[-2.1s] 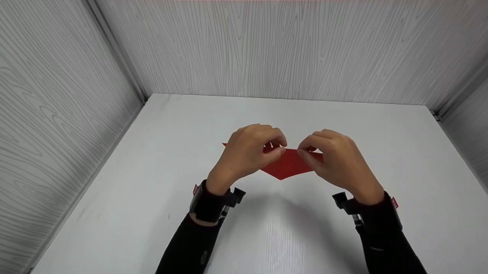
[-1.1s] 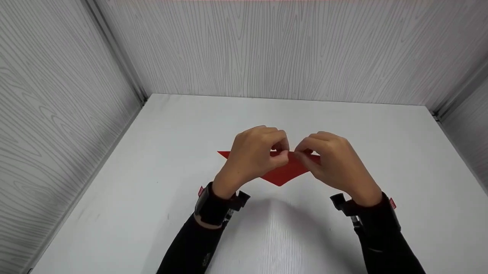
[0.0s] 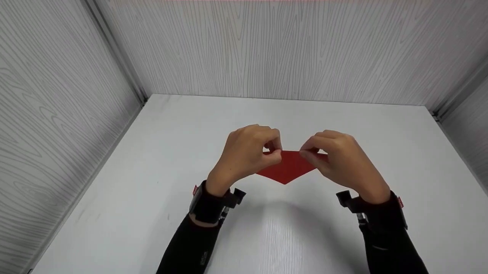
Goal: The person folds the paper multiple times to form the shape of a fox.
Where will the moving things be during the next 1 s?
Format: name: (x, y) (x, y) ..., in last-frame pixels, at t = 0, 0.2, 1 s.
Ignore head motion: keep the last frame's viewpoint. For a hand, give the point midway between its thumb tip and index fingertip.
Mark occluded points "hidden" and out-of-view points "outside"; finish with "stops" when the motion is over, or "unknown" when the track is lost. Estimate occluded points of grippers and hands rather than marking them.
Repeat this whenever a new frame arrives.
red origami paper: (287, 165) (288, 165) (300, 156)
left hand: (270, 148) (269, 148) (252, 139)
right hand: (300, 151) (301, 150) (320, 144)

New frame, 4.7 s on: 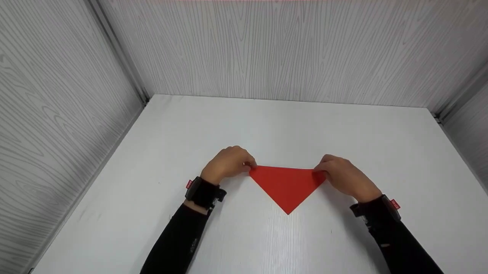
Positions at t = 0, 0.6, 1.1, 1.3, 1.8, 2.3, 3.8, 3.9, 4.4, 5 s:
left hand: (249, 164) (247, 171) (268, 177) (271, 179) (273, 181) (274, 182) (268, 180) (267, 179) (271, 171) (275, 171)
right hand: (316, 170) (313, 173) (308, 175) (298, 179) (289, 184) (288, 185) (299, 183) (299, 182) (301, 181) (304, 180)

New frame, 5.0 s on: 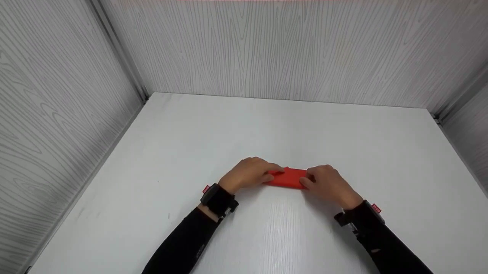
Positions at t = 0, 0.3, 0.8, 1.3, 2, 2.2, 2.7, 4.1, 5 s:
left hand: (275, 170) (273, 172) (274, 173) (273, 173) (273, 172) (273, 173) (273, 172) (272, 175) (279, 181)
right hand: (304, 180) (302, 180) (302, 181) (302, 181) (303, 182) (303, 182) (302, 182) (291, 176) (291, 177)

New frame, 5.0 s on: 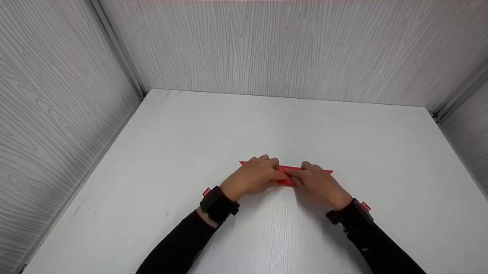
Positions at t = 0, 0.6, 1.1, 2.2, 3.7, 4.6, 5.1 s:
left hand: (277, 179) (277, 185) (276, 185) (263, 181) (249, 179) (274, 172) (274, 172)

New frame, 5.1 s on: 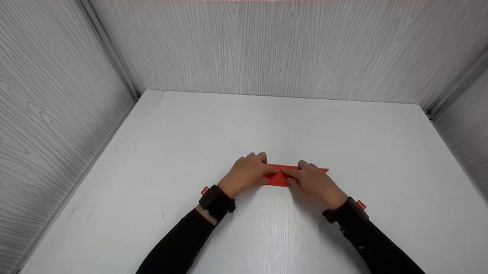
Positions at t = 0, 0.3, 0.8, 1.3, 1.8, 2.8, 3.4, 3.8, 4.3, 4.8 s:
right hand: (285, 173) (282, 171) (274, 169) (276, 169) (283, 170) (298, 172) (303, 173) (303, 171) (293, 170) (293, 170)

